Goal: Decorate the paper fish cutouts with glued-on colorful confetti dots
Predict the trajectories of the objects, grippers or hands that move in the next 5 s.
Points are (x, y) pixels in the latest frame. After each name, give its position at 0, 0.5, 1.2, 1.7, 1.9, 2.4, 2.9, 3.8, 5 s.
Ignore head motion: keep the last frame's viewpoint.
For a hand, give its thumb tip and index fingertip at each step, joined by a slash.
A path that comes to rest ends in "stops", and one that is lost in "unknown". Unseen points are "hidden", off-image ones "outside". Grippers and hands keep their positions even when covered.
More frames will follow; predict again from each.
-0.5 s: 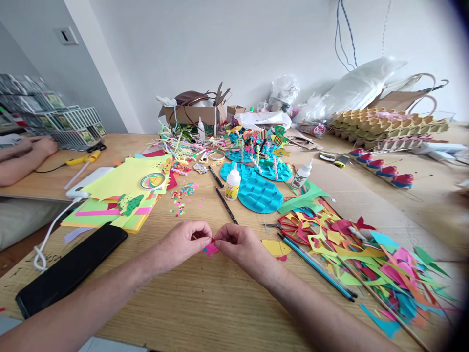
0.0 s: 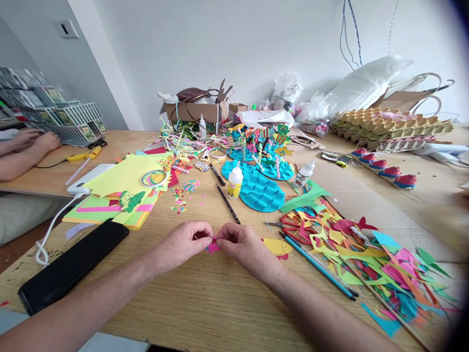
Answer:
left hand: (210, 241)/(210, 247) (210, 244)/(211, 250) (209, 245)/(209, 250) (201, 241)/(204, 247) (196, 243)/(201, 249) stops

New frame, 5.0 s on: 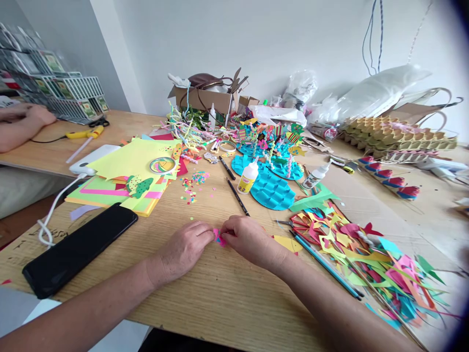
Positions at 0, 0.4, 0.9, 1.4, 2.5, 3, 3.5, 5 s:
left hand: (208, 238)/(215, 243) (209, 238)/(217, 242) (209, 238)/(216, 242) (208, 238)/(216, 243) (205, 235)/(218, 238) (187, 179)/(191, 182) (188, 180)/(189, 183) (198, 187)/(198, 185)
right hand: (227, 234)/(221, 239) (228, 234)/(223, 238) (226, 234)/(220, 240) (226, 234)/(222, 241) (248, 246)/(241, 250) unknown

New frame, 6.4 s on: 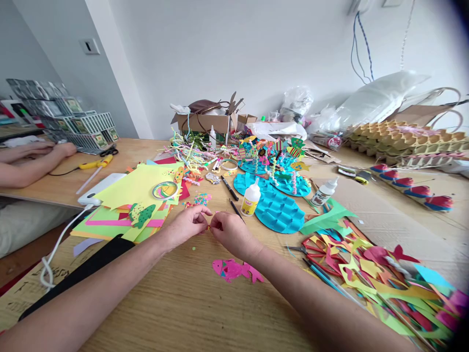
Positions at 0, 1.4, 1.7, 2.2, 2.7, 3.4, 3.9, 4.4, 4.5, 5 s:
yellow confetti dot: (209, 226) (230, 258) (231, 264) (231, 269) (231, 270) hidden hidden hidden hidden hidden
left hand: (209, 227)/(213, 217) (229, 258)/(226, 262) (228, 267)/(226, 273) (228, 271)/(227, 277) (228, 272)/(228, 277) (211, 266)/(220, 274) (211, 267)/(218, 276) (209, 266)/(219, 277) stops
right hand: (217, 228)/(212, 232) (237, 256)/(235, 260) (240, 264)/(236, 268) (238, 270)/(235, 276) (238, 272)/(233, 275) (237, 272)/(231, 277) (233, 271)/(233, 277) (230, 278)/(235, 284) stops

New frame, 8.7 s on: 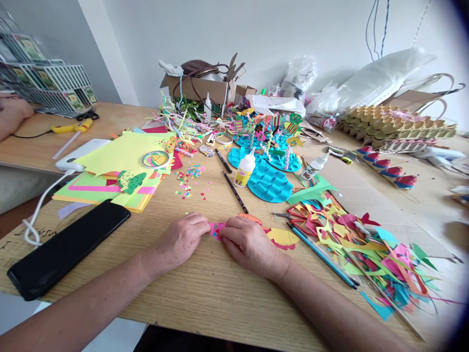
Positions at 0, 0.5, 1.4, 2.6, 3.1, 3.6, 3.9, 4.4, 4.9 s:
left hand: (201, 228)/(212, 234) (200, 228)/(212, 235) (200, 228)/(212, 235) (200, 228)/(212, 234) (200, 230)/(211, 235) (200, 230)/(212, 236) (200, 229)/(214, 234) (180, 170)/(184, 174) (191, 172)/(194, 175)
right hand: (224, 236)/(221, 242) (227, 234)/(221, 239) (227, 232)/(220, 238) (229, 233)/(222, 240) (227, 233)/(222, 239) (234, 229)/(225, 233) (242, 241)/(228, 243) (256, 237)/(240, 236) (262, 235)/(246, 233)

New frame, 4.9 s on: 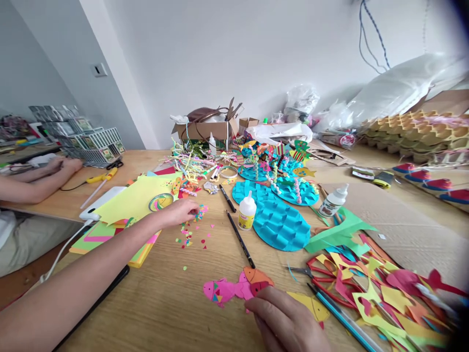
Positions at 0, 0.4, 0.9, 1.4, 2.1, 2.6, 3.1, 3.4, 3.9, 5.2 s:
left hand: (192, 215)/(196, 217) (193, 215)/(195, 218) (192, 216)/(193, 218) (192, 215)/(194, 217) (191, 214)/(197, 217) (189, 214)/(193, 218) (192, 216)/(195, 218) (191, 215)/(191, 218) (189, 215)/(193, 218) (187, 238)/(188, 244)
right hand: (265, 313)/(244, 309) (263, 312)/(244, 306) (262, 312)/(243, 306) (264, 310)/(243, 309) (263, 311)/(245, 314) (259, 312)/(245, 317) (260, 314)/(245, 319) (261, 314)/(247, 321) stops

